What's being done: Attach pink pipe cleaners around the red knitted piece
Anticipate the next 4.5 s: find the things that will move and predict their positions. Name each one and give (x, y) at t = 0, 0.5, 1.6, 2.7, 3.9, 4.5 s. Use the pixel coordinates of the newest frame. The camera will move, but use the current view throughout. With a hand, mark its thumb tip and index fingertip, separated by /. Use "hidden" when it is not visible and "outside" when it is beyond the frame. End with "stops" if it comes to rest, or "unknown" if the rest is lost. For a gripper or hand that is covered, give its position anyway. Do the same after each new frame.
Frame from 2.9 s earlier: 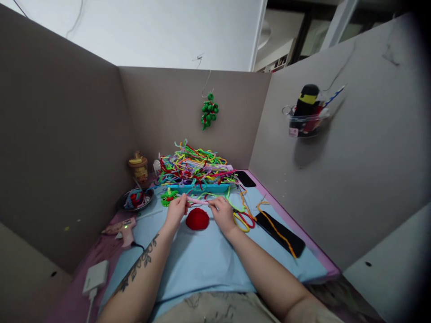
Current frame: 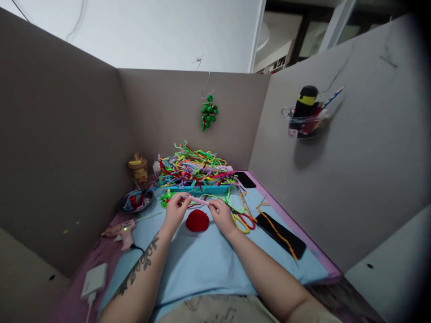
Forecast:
left hand: (191, 198)/(190, 198) (189, 198)/(188, 201) (192, 199)/(190, 196) (197, 201)/(192, 204) (201, 204)/(197, 203) (199, 202)/(200, 197)
right hand: (211, 206)/(206, 205) (210, 206)/(206, 206) (204, 209)/(200, 208) (205, 208)/(203, 208) (203, 209)/(201, 213) (204, 208)/(202, 218)

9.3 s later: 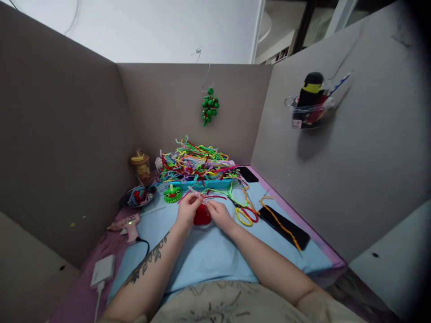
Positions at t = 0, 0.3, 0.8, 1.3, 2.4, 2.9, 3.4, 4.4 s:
pink pipe cleaner: (201, 196) (200, 196) (197, 197) (202, 196) (202, 195) (194, 193) stops

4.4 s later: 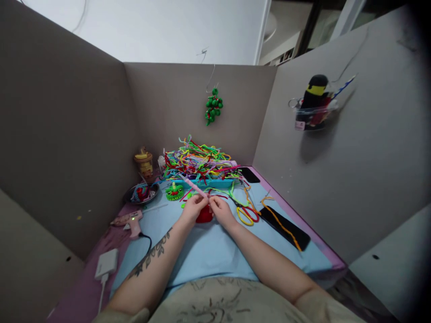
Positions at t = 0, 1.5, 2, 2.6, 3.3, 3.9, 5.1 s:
pink pipe cleaner: (198, 189) (188, 196) (158, 190) (180, 193) (192, 193) (208, 192) (208, 201)
left hand: (208, 198)/(208, 195) (197, 191)/(198, 186) (174, 181)/(174, 177) (189, 186)/(189, 183) (195, 189)/(195, 185) (205, 197)/(203, 189) (206, 197)/(207, 201)
right hand: (210, 200)/(210, 206) (209, 202)/(207, 206) (222, 191)/(219, 194) (214, 199)/(210, 202) (219, 196)/(217, 191) (216, 193)/(215, 196) (211, 202)/(207, 200)

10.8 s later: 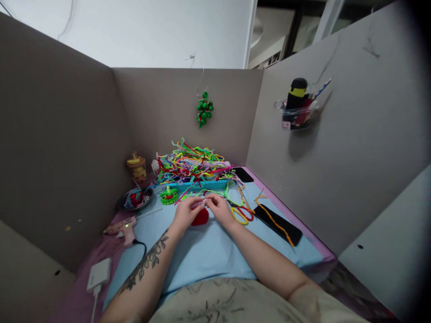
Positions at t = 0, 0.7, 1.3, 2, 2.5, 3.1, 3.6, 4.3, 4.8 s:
right hand: (207, 200)/(205, 199) (206, 200)/(205, 199) (204, 204)/(203, 205) (205, 202)/(203, 202) (202, 206)/(203, 205) (202, 206)/(201, 203) (204, 202)/(203, 200) (202, 205)/(200, 207) (205, 206)/(201, 203)

